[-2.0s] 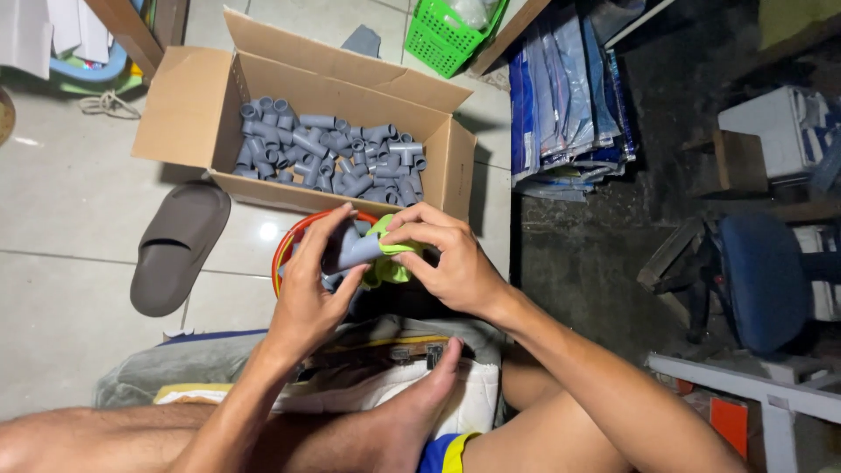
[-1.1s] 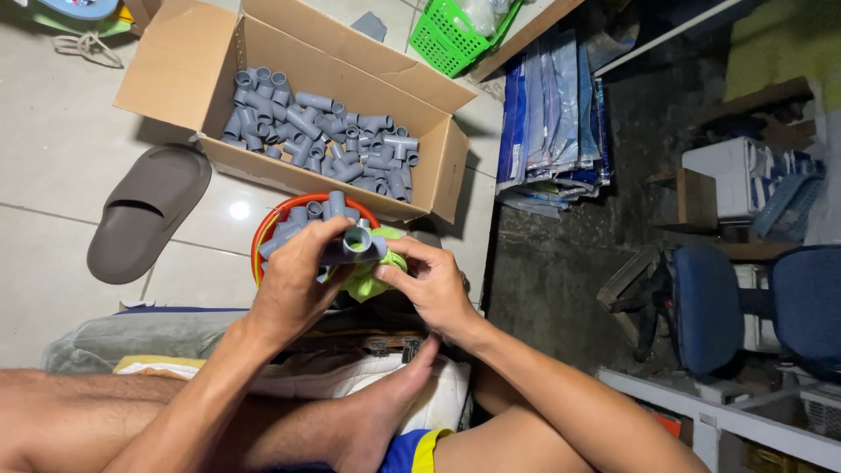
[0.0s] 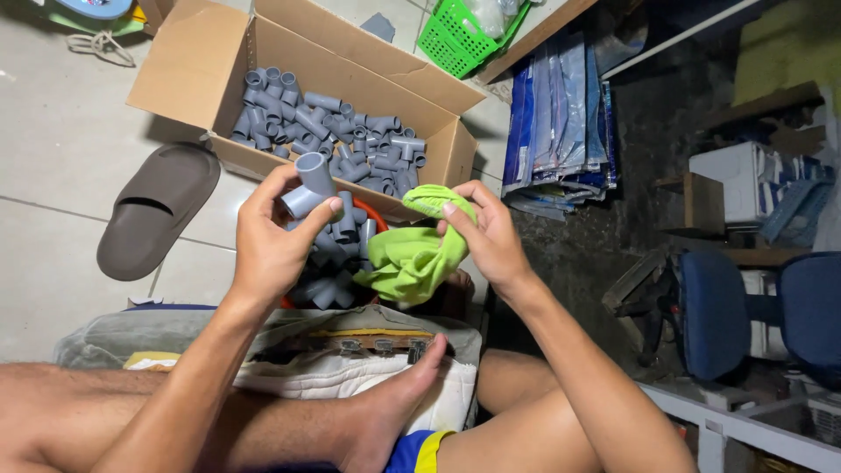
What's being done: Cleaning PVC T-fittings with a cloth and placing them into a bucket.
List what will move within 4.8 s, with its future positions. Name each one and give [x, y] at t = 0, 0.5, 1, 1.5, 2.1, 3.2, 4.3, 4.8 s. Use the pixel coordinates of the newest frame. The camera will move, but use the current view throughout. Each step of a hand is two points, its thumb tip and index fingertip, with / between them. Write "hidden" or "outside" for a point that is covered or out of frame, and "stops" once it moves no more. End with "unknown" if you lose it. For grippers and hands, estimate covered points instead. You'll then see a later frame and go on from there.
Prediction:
lime green cloth: [413, 255] [370, 265] [380, 268] [366, 254] [374, 272] [406, 250] [493, 220] [549, 241]
gray PVC T-fitting: [310, 188] [337, 211] [350, 220] [335, 217] [344, 229] [351, 215] [357, 197] [321, 236]
left hand: [338, 205]/[322, 167] [357, 221]/[334, 191] [363, 234]/[346, 205] [347, 219]/[333, 202] [359, 232]/[346, 213] [360, 232]/[357, 189] [355, 219]/[357, 185] [317, 247]/[321, 220]
right hand: [446, 208]/[442, 196] [393, 228]/[384, 208] [395, 235]/[390, 219] [372, 253]/[378, 219] [379, 247]/[374, 228] [406, 229]/[395, 218] [509, 175]/[521, 142] [563, 180]/[569, 140]

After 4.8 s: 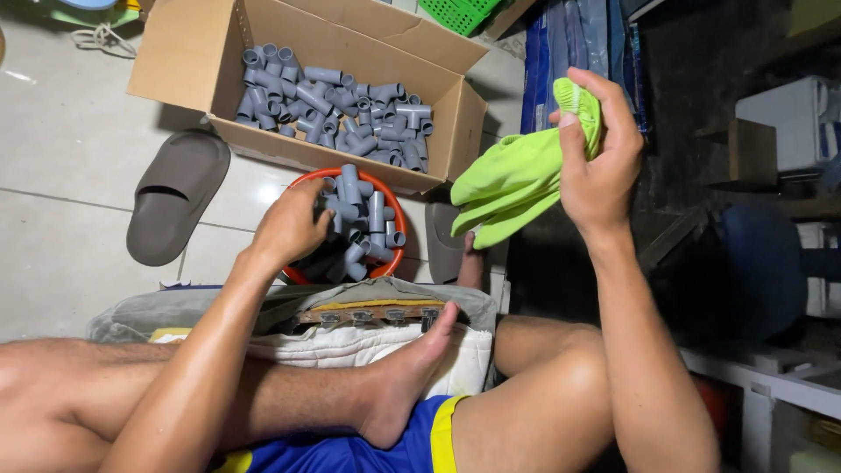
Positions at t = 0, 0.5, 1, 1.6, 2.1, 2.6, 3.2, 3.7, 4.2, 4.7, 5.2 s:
lime green cloth: [526, 171] [460, 230] [430, 230] stops
gray PVC T-fitting: hidden hidden hidden [345, 178] [373, 155] [389, 98] [395, 87] stops
gray PVC T-fitting: hidden hidden hidden hidden hidden hidden hidden [312, 213] [326, 103] [319, 90] [319, 90]
gray PVC T-fitting: hidden hidden hidden hidden hidden hidden hidden [342, 216] [382, 146] [402, 138] [403, 144]
left hand: [325, 215]/[327, 189] [332, 217]/[330, 196] [303, 199]/[279, 196] [319, 237]/[323, 196] [308, 235]/[309, 189] [324, 238]/[322, 201] [317, 242]/[317, 206] [307, 235]/[313, 202] [323, 124]/[323, 89] [314, 126]/[325, 99] [328, 128]/[325, 98]
right hand: [567, 122]/[570, 74] [491, 220]/[479, 207] [382, 217]/[401, 188] [341, 222]/[333, 193] [360, 201]/[361, 179] [362, 141]/[369, 129] [361, 132]/[357, 113] [353, 232]/[347, 203] [392, 161]/[393, 142] [410, 148]/[412, 135] [406, 147]/[405, 140]

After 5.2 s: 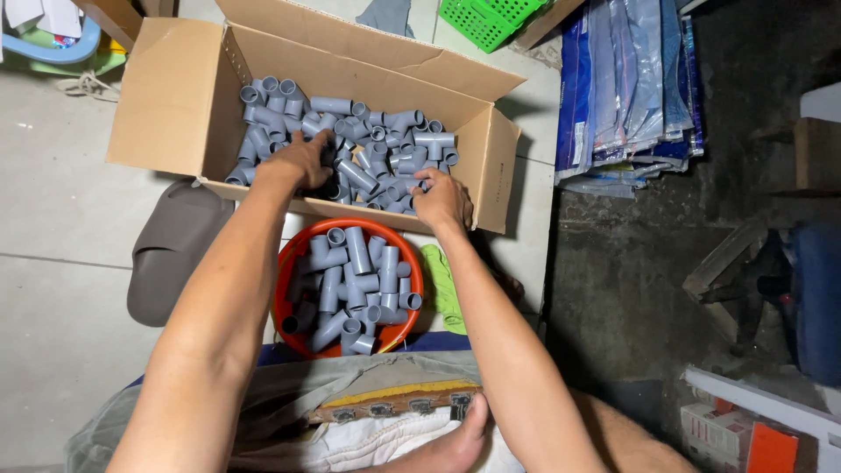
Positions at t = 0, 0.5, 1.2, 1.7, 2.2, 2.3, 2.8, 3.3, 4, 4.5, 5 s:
gray PVC T-fitting: hidden hidden [318, 246] [302, 191] [300, 193] [289, 184] hidden hidden hidden hidden hidden
gray PVC T-fitting: hidden hidden [351, 250] [422, 192] [429, 183] [428, 183] [423, 179] hidden hidden hidden hidden
gray PVC T-fitting: hidden hidden hidden hidden hidden hidden hidden hidden [387, 267] [420, 204] [440, 173]
left hand: [328, 171]/[324, 135] [309, 237]/[307, 216] [291, 264]/[286, 248] [288, 218]/[281, 198] [283, 218]/[279, 196] [275, 209]/[268, 187] [251, 159]/[258, 158] [290, 212]/[287, 198] [321, 251]/[341, 231] [333, 256]/[347, 236] [343, 257]/[350, 232]
right hand: [417, 191]/[416, 181] [423, 184]/[421, 173] [351, 275]/[353, 244] [438, 205]/[433, 189] [442, 182]/[436, 177] [442, 183]/[436, 177] [439, 178]/[437, 174] [401, 215]/[397, 202] [406, 283]/[383, 263] [440, 218]/[431, 199] [461, 165]/[461, 156]

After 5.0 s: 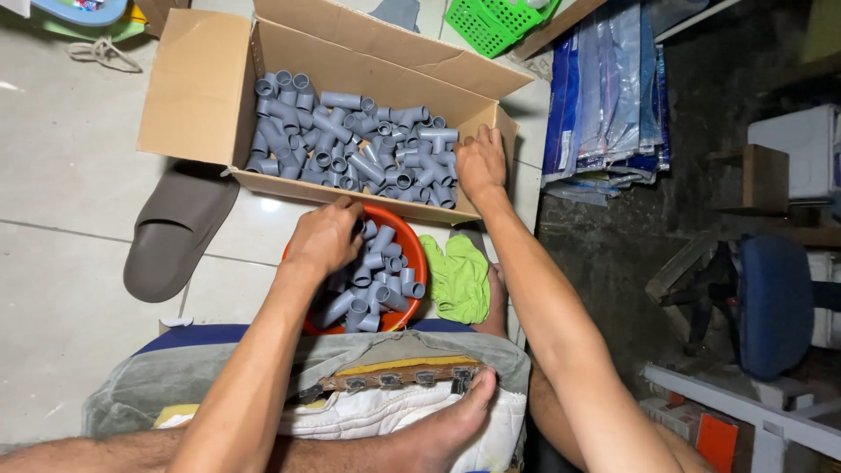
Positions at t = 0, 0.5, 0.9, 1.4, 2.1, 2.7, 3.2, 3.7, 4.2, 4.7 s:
gray PVC T-fitting: [360, 229] [356, 185] [360, 125] hidden hidden hidden hidden hidden hidden hidden
gray PVC T-fitting: hidden hidden hidden hidden [363, 250] [397, 144] [388, 147] hidden hidden hidden
gray PVC T-fitting: hidden hidden hidden hidden hidden [352, 240] [359, 248] [396, 130] [424, 152] hidden
left hand: [353, 239]/[359, 216] [341, 186]/[338, 169] [334, 186]/[321, 166] [334, 259]/[329, 249] [346, 259]/[344, 252] [338, 260]/[337, 253] [340, 237]/[347, 237] [379, 183]/[357, 191] [519, 444]/[484, 459] [515, 436]/[490, 443]
right hand: [460, 161]/[460, 152] [378, 183]/[371, 161] [379, 122]/[383, 112] [400, 142]/[400, 133] [387, 269]/[371, 244] [412, 162]/[406, 140] [395, 156]/[394, 148] [410, 131]/[410, 123] [418, 157]/[422, 148] [358, 197]/[349, 182]

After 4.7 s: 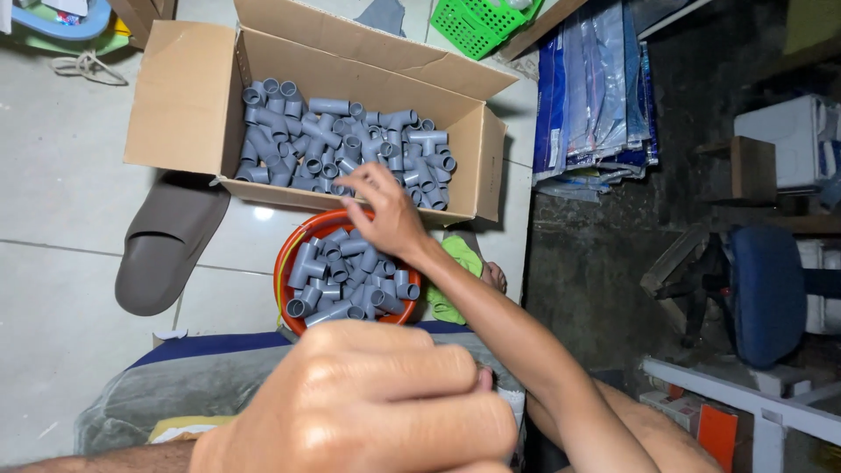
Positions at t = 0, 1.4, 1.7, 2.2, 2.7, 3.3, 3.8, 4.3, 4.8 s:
gray PVC T-fitting: hidden hidden [338, 212] [389, 149] [389, 153] hidden hidden hidden hidden
gray PVC T-fitting: hidden [374, 249] [374, 249] [374, 249] [374, 249] [366, 238] [368, 212] [382, 174] [380, 173]
gray PVC T-fitting: hidden hidden hidden hidden hidden hidden hidden [315, 259] [288, 176]
left hand: [500, 437]/[474, 445] [315, 281]/[322, 261] [336, 231]/[337, 198] [347, 199]/[333, 180] [327, 272]/[332, 240] [323, 263]/[335, 239] [323, 259]/[330, 246] [303, 244]/[310, 244] [290, 191]/[278, 169]
right hand: [349, 200]/[340, 185] [381, 179]/[378, 164] [361, 201]/[354, 184] [392, 163]/[394, 139] [411, 171]/[408, 147] [384, 243]/[367, 240] [391, 213]/[376, 198] [398, 180]/[396, 168] [402, 173]/[399, 169]

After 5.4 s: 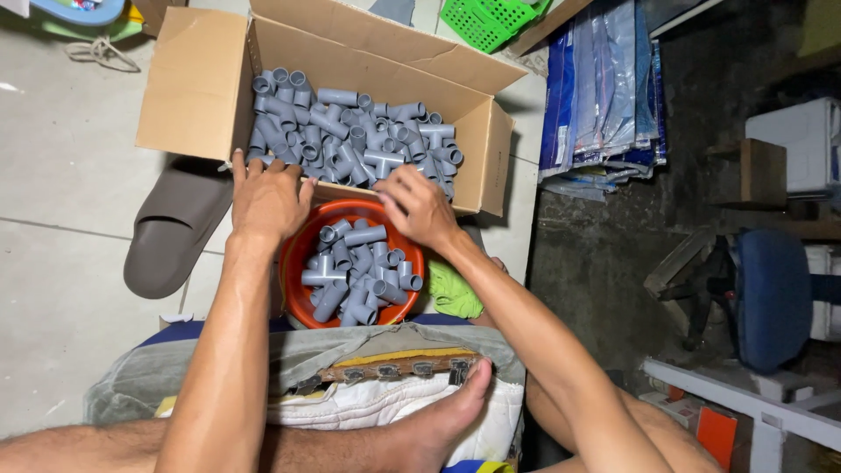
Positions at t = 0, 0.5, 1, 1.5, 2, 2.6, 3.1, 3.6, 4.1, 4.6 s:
gray PVC T-fitting: hidden [373, 289] [407, 181] [437, 157] hidden hidden hidden hidden hidden hidden
gray PVC T-fitting: hidden hidden hidden hidden [389, 186] [448, 173] hidden hidden hidden hidden
gray PVC T-fitting: hidden hidden hidden hidden hidden [369, 291] [363, 253] [395, 182] [396, 168] [421, 167]
left hand: [310, 184]/[295, 176] [343, 223]/[333, 211] [339, 294]/[334, 272] [338, 283]/[342, 265] [378, 208]/[384, 175] [375, 316]/[366, 293] [360, 260]/[359, 254] [371, 187]/[364, 171] [325, 272]/[347, 236] [317, 275]/[345, 245]
right hand: [386, 193]/[380, 189] [377, 315]/[368, 285] [413, 190]/[406, 165] [439, 167]/[443, 151] [407, 195]/[406, 172] [447, 187]/[444, 175] [362, 271]/[351, 230] [378, 195]/[388, 157] [396, 183]/[394, 156] [396, 233]/[388, 214]

